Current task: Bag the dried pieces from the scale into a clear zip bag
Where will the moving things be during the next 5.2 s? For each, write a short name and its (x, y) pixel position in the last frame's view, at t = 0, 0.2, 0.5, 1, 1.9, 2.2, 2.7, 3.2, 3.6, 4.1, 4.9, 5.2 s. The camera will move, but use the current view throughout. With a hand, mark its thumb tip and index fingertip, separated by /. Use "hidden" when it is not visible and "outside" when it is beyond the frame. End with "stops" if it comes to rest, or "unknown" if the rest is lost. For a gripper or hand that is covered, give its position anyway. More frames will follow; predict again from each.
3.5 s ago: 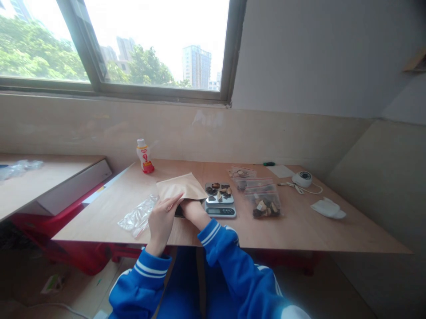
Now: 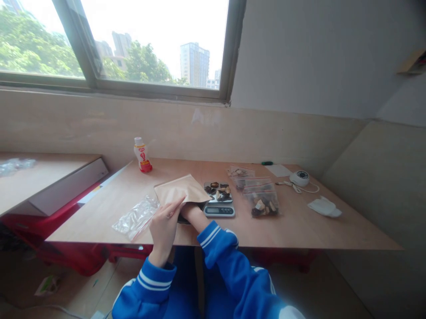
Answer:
dark dried peel piece: hidden hidden (185, 207) (216, 198) (213, 190) (211, 189) hidden hidden hidden hidden hidden hidden
left hand: (181, 205)/(183, 196) (181, 203)/(182, 196) (178, 200)/(180, 194) (178, 198)/(178, 191) (176, 199)/(176, 193) (174, 200)/(175, 193) (174, 200)/(175, 194) (174, 200)/(176, 194) (175, 200)/(176, 194) (174, 201)/(175, 194) (177, 200)/(178, 195) (180, 199)/(181, 194)

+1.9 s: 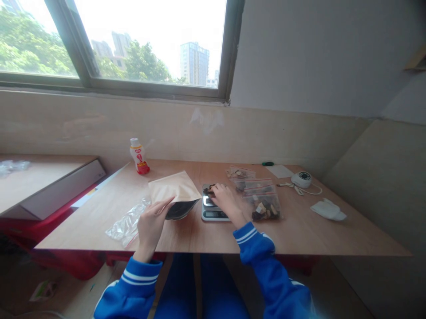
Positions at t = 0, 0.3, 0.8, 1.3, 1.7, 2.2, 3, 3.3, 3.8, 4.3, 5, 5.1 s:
clear zip bag with red seal: (126, 224) (126, 224) (126, 224) (126, 224) (126, 224) (126, 224) (126, 224) (126, 224) (126, 224) (131, 226) (194, 229) (199, 224)
left hand: (172, 204)/(173, 196) (171, 204)/(172, 197) (170, 205)/(171, 198) (170, 205)/(172, 198) (171, 205)/(172, 197) (170, 205)/(172, 198) (174, 205)/(175, 199) (177, 203)/(178, 198) (159, 210)/(158, 199) (144, 220)/(146, 220) (188, 226)/(187, 213) (196, 229)/(193, 213)
right hand: (213, 197)/(212, 192) (211, 195)/(212, 194) (222, 184)/(221, 184) (228, 192)/(226, 192) (215, 204)/(212, 205) (216, 204)/(211, 201) (240, 203)/(233, 204) (240, 207)/(234, 208) (245, 213)/(238, 214) (244, 214)/(237, 214) (194, 230)/(189, 230) (197, 228)/(194, 230)

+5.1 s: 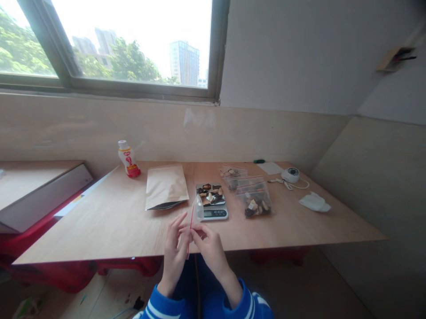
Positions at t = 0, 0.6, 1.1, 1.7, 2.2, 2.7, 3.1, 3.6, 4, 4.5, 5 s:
clear zip bag with red seal: (192, 225) (193, 211) (192, 201) (192, 205) (192, 205) (192, 208) (189, 208) (189, 210) stops
tan dried peel piece: hidden hidden hidden hidden hidden hidden hidden hidden (214, 194) (200, 183) hidden
left hand: (189, 230)/(187, 214) (178, 212)/(177, 203) (177, 204)/(177, 201) stops
right hand: (191, 229)/(187, 231) (212, 202)/(212, 215) (219, 198)/(217, 188) (219, 199)/(216, 194) (221, 194)/(218, 193) (199, 187)/(197, 182) (205, 199)/(204, 190) (211, 198)/(208, 196) (217, 193)/(212, 194) (204, 183)/(203, 180) (202, 186)/(198, 184)

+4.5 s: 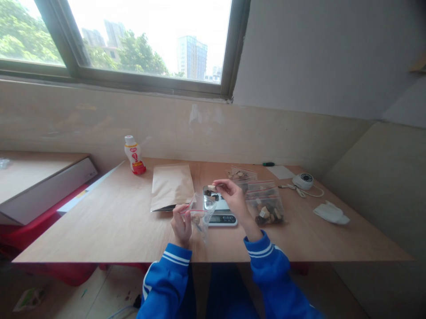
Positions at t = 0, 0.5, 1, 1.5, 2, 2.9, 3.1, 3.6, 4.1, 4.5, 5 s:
dark dried peel piece: hidden hidden (213, 198) (212, 181) hidden hidden hidden hidden hidden hidden hidden
brown dried peel piece: hidden hidden hidden hidden hidden (221, 191) (214, 187) hidden hidden hidden hidden
dark dried peel piece: hidden hidden hidden hidden hidden hidden hidden hidden (213, 190) (213, 180) hidden
right hand: (216, 188)/(214, 184) (213, 190)/(208, 187) (210, 199)/(208, 198) (214, 186)/(213, 180) (211, 202)/(211, 194) (224, 195)/(221, 196) (218, 190)/(217, 189) (207, 194)/(208, 185) (215, 193)/(211, 193) (216, 186)/(212, 183) (225, 192)/(221, 187)

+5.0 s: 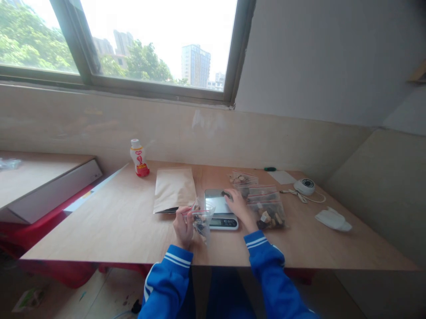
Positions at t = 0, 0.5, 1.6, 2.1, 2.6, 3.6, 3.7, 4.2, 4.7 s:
clear zip bag with red seal: (202, 220) (201, 220) (204, 219) (210, 222) (210, 225) (218, 228) stops
left hand: (189, 213)/(189, 210) (189, 213)/(189, 210) (193, 220)/(192, 210) (191, 209)/(187, 198) (190, 208)/(189, 210) (200, 213)/(198, 216) stops
right hand: (226, 196)/(223, 191) (224, 194)/(220, 195) (211, 211)/(217, 197) (227, 219)/(232, 202) (231, 217)/(234, 207) (242, 219)/(237, 217) stops

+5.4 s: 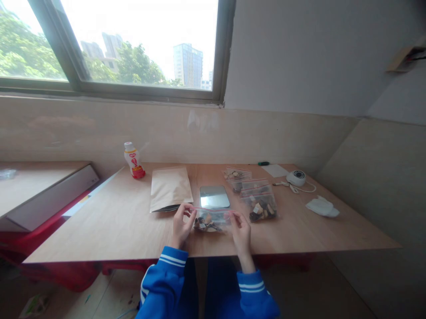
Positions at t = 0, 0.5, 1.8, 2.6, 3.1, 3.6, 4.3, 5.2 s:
left hand: (196, 210)/(195, 210) (196, 210)/(195, 212) (199, 211)/(198, 210) (198, 212)/(197, 213) (200, 212)/(197, 211) (202, 214)/(200, 215) (205, 216)/(204, 213) (205, 217)/(204, 214)
right hand: (231, 213)/(229, 213) (233, 213)/(230, 213) (226, 216)/(225, 214) (227, 216)/(226, 215) (224, 216)/(224, 211) (223, 216)/(222, 215) (219, 217)/(218, 214) (217, 218)/(216, 213)

